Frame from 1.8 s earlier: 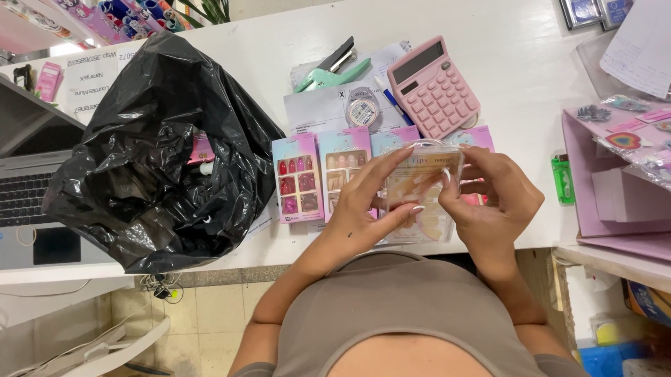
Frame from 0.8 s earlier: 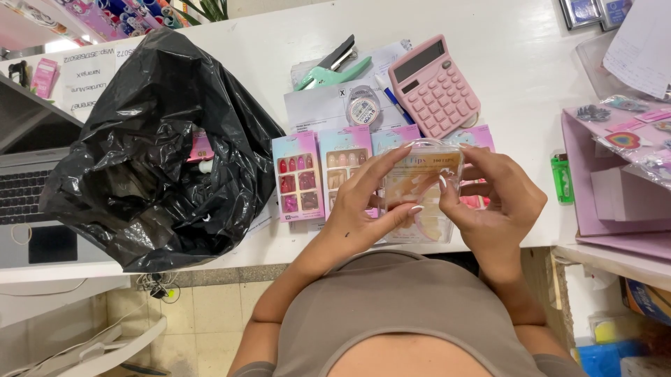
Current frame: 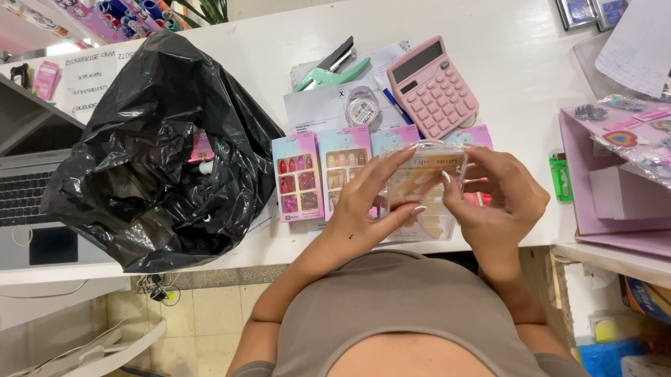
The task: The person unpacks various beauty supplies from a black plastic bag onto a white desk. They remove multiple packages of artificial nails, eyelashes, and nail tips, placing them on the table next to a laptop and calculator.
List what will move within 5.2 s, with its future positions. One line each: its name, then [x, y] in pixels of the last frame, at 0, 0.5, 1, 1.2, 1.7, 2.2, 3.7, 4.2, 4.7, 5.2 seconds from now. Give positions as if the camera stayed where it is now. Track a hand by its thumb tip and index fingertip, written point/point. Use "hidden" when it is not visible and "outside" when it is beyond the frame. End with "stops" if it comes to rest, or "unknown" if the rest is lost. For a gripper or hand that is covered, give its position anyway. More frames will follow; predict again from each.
clear box of nail tips: [424, 192] [420, 191] [405, 183] [384, 176] [373, 181] [390, 177] [529, 107] stops
yellow bottle with black cap: hidden hidden hidden hidden hidden hidden hidden hidden [167, 170] [189, 168]
left hand: [421, 205]/[413, 147] [419, 204]/[408, 143] [400, 196]/[379, 139] [377, 181]/[343, 128] [353, 195]/[327, 144] [374, 183]/[345, 134] [488, 183]/[513, 157] [325, 186]/[335, 154] [170, 215]/[166, 179] [169, 183]/[171, 163]
right hand: [447, 167]/[472, 149] [447, 165]/[462, 150] [457, 159]/[451, 153] [410, 194]/[406, 183] [359, 232]/[347, 182] [385, 214]/[434, 133] [519, 149]/[515, 121] [337, 196]/[332, 172] [191, 224]/[172, 190] [213, 194]/[199, 175]

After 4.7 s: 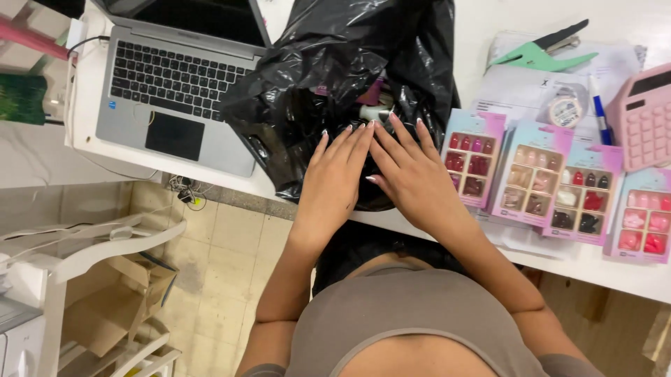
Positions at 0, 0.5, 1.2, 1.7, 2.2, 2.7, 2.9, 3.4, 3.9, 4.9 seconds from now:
black plastic bag: [346, 94] [345, 92] [342, 78] [342, 78] [342, 78] [342, 78] [342, 78] [342, 78] [342, 78] [342, 70]
yellow bottle with black cap: [375, 114] [370, 112] [384, 139] [486, 188] [558, 167] [560, 115] [537, 103] [493, 21] [475, 23] [475, 23]
left hand: [356, 162]/[373, 124] [342, 121]/[357, 101] [388, 140]/[387, 109] [511, 201]/[533, 175] [587, 141]/[607, 107] [585, 98]/[602, 75] [580, 114]/[583, 77] [470, 22]/outside [471, 18]/outside [290, 47]/[316, 4]
right hand: [369, 176]/[365, 136] [380, 147]/[377, 123] [379, 145]/[397, 123] [453, 186]/[462, 182] [507, 190]/[527, 154] [515, 156]/[583, 105] [513, 123]/[535, 87] [482, 23]/outside [486, 23]/outside [356, 95]/[327, 31]

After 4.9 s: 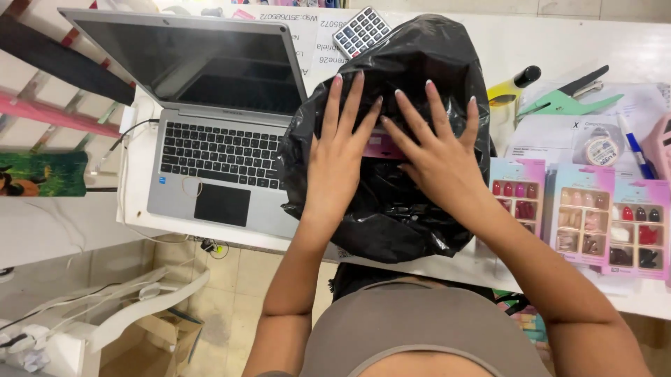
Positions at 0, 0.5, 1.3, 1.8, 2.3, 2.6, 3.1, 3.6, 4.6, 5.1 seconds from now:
black plastic bag: [390, 141] [392, 134] [404, 152] [392, 146] stops
yellow bottle with black cap: hidden hidden hidden hidden hidden hidden [460, 174] [554, 197] [509, 109] [503, 105]
stack of purple and magenta eyelash boxes: hidden hidden [397, 171] [382, 177] [396, 197] [401, 167] [458, 183] stops
holographic pink-purple eyelash box: hidden hidden [359, 150] [348, 145] [338, 140] [334, 141] [339, 162] stops
white card of black hair clips: hidden hidden [378, 138] [377, 160] [376, 177] [362, 140] [364, 150] stops
box of nude press-on nails: [583, 216] [583, 216] [583, 216] [583, 216] [583, 216] [583, 216] [583, 216] [583, 216] [577, 188] [577, 187]
left hand: [352, 136]/[377, 101] [365, 104]/[379, 62] [334, 118]/[358, 102] [366, 134]/[375, 119] [363, 152]/[378, 130] [383, 158]/[390, 127] [445, 184]/[439, 167] [543, 203]/[563, 183] [516, 124]/[517, 86] [480, 146]/[489, 106]
right hand: [410, 166]/[385, 119] [407, 96]/[398, 52] [392, 117]/[381, 106] [379, 169]/[375, 156] [383, 175]/[386, 130] [386, 173]/[399, 130] [475, 181]/[487, 156] [553, 209]/[575, 186] [512, 111]/[521, 91] [485, 130]/[497, 99]

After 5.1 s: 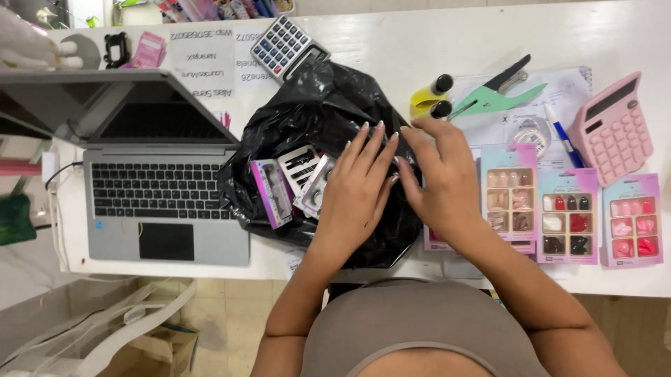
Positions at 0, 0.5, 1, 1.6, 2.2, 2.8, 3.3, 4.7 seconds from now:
yellow bottle with black cap: hidden hidden [306, 176] [311, 179] [296, 203] [441, 210] [455, 156] [426, 72]
stack of purple and magenta eyelash boxes: [318, 186] [331, 194] [335, 195] [337, 194] [338, 206] [349, 195] stops
white card of black hair clips: [301, 169] [301, 169] [321, 169] [326, 169] [326, 178] [311, 176] stops
left hand: [395, 176]/[396, 136] [292, 212]/[280, 186] [289, 210]/[298, 184] [301, 217]/[308, 186] [282, 239]/[288, 230] [423, 242]/[437, 219] [454, 181]/[466, 153] [421, 71]/[432, 41]
right hand: [401, 155]/[404, 127] [303, 228]/[283, 194] [316, 217]/[291, 181] [319, 217]/[296, 186] [325, 238]/[313, 201] [448, 226]/[479, 191] [460, 173]/[474, 146] [463, 47]/[449, 16]

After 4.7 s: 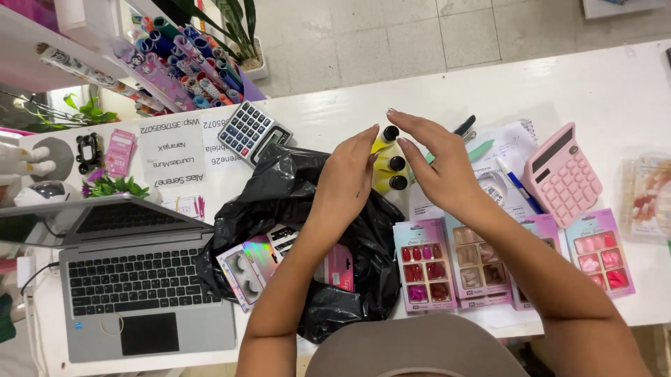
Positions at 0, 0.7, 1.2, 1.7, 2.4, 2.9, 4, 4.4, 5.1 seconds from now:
stack of purple and magenta eyelash boxes: [333, 267] [325, 273] [325, 276] [343, 330] [481, 308] [563, 308] [540, 288] [539, 284] [553, 278]
left hand: [373, 155]/[378, 128] [308, 273]/[312, 252] [322, 304]/[319, 264] outside/[332, 345] [486, 333]/[449, 292] [596, 321]/[601, 308] [586, 305]/[581, 306] [576, 311]/[555, 304] [568, 313]/[587, 303]
right hand: [404, 139]/[386, 115] [360, 258]/[341, 233] [360, 296]/[325, 271] [364, 344]/[343, 354] [529, 330]/[516, 310] [599, 312]/[578, 299] [593, 295]/[568, 283] [581, 298]/[558, 283] [605, 282]/[581, 272]

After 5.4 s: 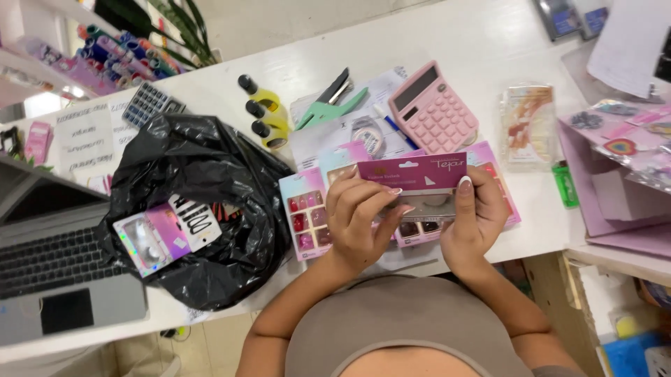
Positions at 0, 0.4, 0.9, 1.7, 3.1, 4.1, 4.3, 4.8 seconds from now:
stack of purple and magenta eyelash boxes: [413, 185] [457, 169] [456, 134] [438, 128] [473, 118] stops
left hand: [408, 206]/[397, 192] [470, 173]/[461, 165] [474, 140]/[481, 128] [449, 130]/[446, 88] [573, 205]/[586, 184] [561, 208]/[574, 176] [542, 201]/[556, 170] [316, 220]/[316, 194]
right hand: [473, 181]/[453, 172] [506, 167]/[514, 146] [502, 123]/[509, 96] [457, 124]/[461, 98] [588, 189]/[604, 186] [582, 189]/[594, 176] [536, 185]/[557, 174] [330, 211]/[321, 189]

